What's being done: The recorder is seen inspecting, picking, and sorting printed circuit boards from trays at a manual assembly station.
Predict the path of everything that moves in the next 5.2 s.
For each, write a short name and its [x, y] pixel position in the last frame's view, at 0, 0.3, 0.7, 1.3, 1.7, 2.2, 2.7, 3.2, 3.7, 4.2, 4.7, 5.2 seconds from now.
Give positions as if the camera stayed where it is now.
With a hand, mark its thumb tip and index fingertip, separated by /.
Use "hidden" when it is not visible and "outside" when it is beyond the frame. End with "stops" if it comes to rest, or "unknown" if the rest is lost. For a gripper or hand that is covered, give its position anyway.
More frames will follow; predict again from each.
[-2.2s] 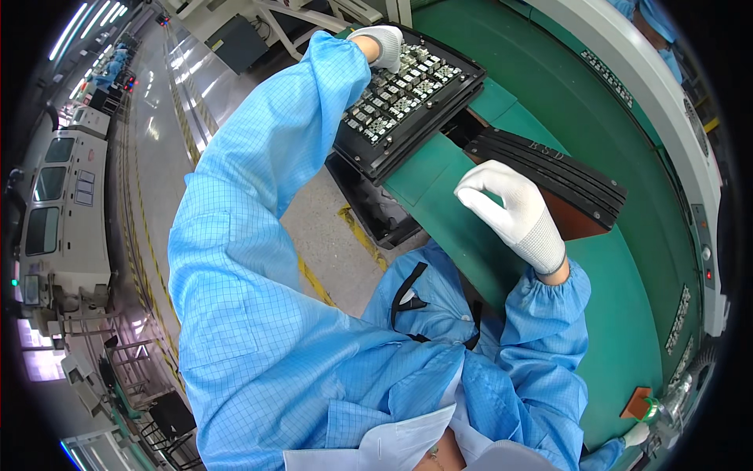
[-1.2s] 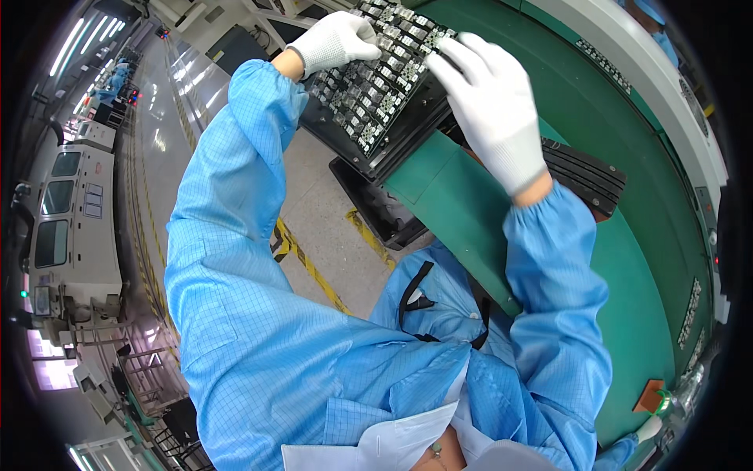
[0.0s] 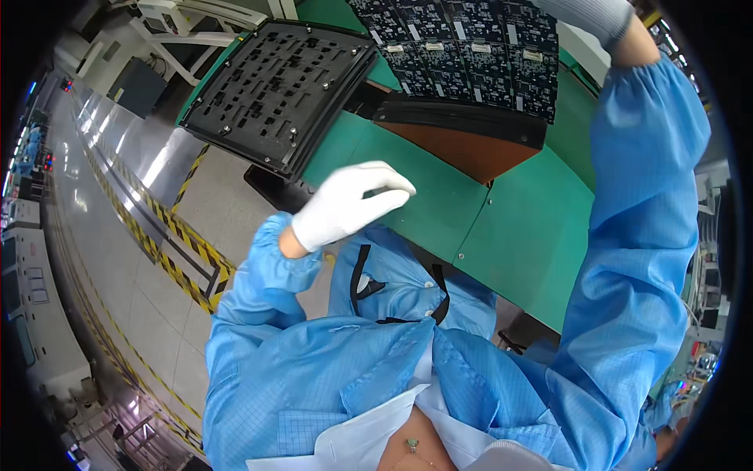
black circuit board panel (one half after splitting): [465, 49] [462, 50] [358, 84] [574, 50] [467, 72] [468, 62] [463, 57] [438, 155] [389, 114] [279, 87] [182, 101] [406, 111]
left hand: [403, 200]/[406, 194] [414, 204]/[418, 201] [411, 206]/[414, 200] [413, 120]/[399, 67] [361, 72]/[409, 25] [442, 45]/[435, 24] [450, 31]/[433, 14] [387, 166]/[400, 137] [327, 133]/[323, 104] [212, 154]/[234, 107] [157, 196]/[140, 121] [352, 174]/[345, 112]
right hand: outside outside [459, 104]/[445, 72] [674, 100]/[663, 53] [567, 101]/[562, 81] [598, 174]/[588, 158] [588, 189]/[579, 175] [583, 192]/[575, 178] [526, 116]/[525, 105] [517, 59]/[510, 56] [391, 58]/[396, 49] [541, 118]/[527, 103]

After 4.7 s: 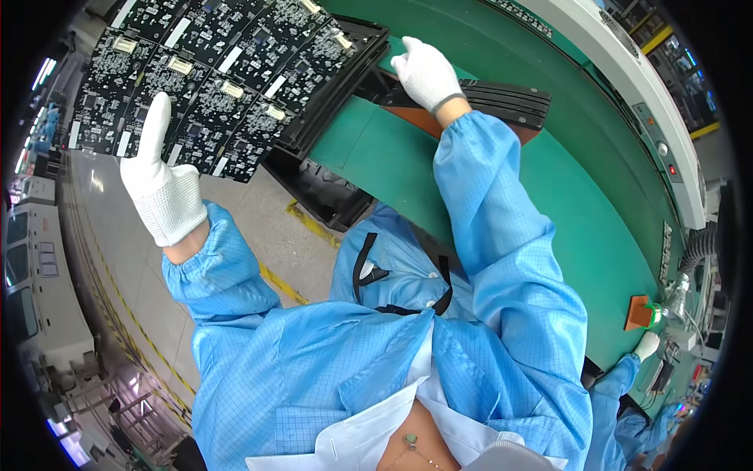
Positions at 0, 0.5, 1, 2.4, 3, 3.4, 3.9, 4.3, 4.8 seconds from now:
black circuit board panel (one half after splitting): [200, 77] [425, 84] [587, 212] [631, 245] [633, 213] [618, 203] [641, 217] [625, 212] [609, 179]
black circuit board half-panel: hidden hidden hidden hidden hidden [637, 222] [629, 190] [641, 179] [641, 179]
left hand: [172, 161]/[162, 91] [353, 150]/[348, 91] [509, 223]/[520, 192] [630, 219]/[626, 199] [636, 188]/[630, 168] [640, 171]/[627, 157] [617, 165]/[606, 163] [584, 153]/[580, 155] [579, 157]/[563, 126]
right hand: [399, 47]/[404, 39] [531, 93]/[519, 82] [632, 230]/[635, 219] [652, 242]/[668, 220] [653, 202]/[663, 210] [663, 193]/[671, 205] [640, 217]/[641, 213] [637, 207]/[624, 201] [634, 204]/[626, 202]

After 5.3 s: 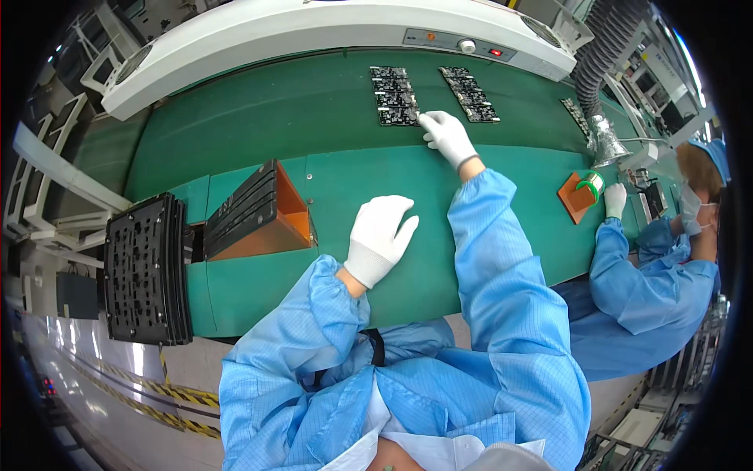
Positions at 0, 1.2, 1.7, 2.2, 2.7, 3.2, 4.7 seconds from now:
black circuit board panel (one half after splitting): [394, 95] [476, 102] stops
left hand: [413, 222]/[407, 205] [364, 201]/[368, 190] [359, 196]/[361, 188] [361, 197]/[364, 189] stops
right hand: [417, 116]/[421, 118] [351, 186]/[347, 192] stops

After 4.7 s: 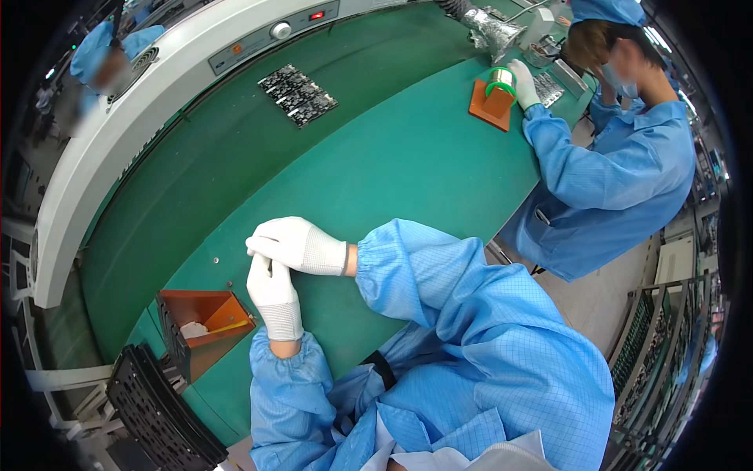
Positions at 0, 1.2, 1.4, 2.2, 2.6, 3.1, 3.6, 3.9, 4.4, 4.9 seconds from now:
left hand: [277, 252]/[274, 237] [274, 253]/[274, 241] [274, 253]/[275, 241] [273, 254]/[273, 243] [272, 255]/[273, 244] [270, 256]/[272, 244] [274, 253]/[276, 244] [279, 255]/[281, 242] [292, 247]/[294, 238] [293, 247]/[297, 240]
right hand: [255, 247]/[258, 253] [255, 250]/[259, 255] [257, 254]/[258, 255] [255, 254]/[258, 256] [254, 251]/[258, 256] [253, 252]/[258, 257] [257, 251]/[260, 255] [263, 250]/[262, 254] [272, 240]/[269, 249] [272, 239]/[271, 249]

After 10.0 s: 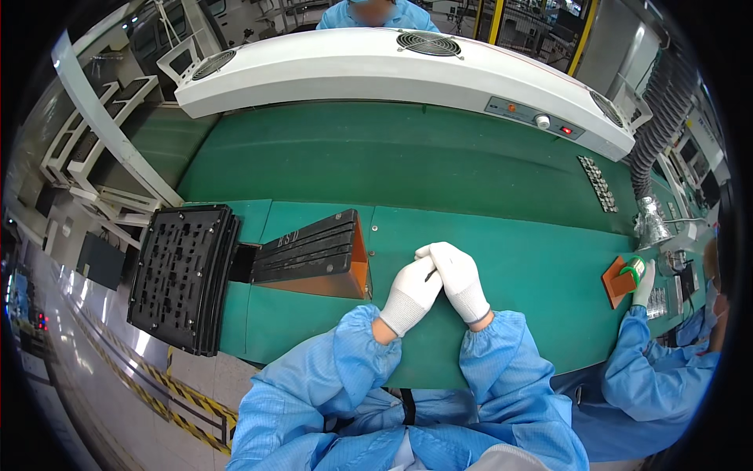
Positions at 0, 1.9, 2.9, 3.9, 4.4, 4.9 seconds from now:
left hand: [440, 271]/[444, 263] [443, 269]/[445, 267] [445, 268]/[448, 267] [443, 259]/[448, 261] [449, 261]/[448, 260] [448, 255]/[450, 257]

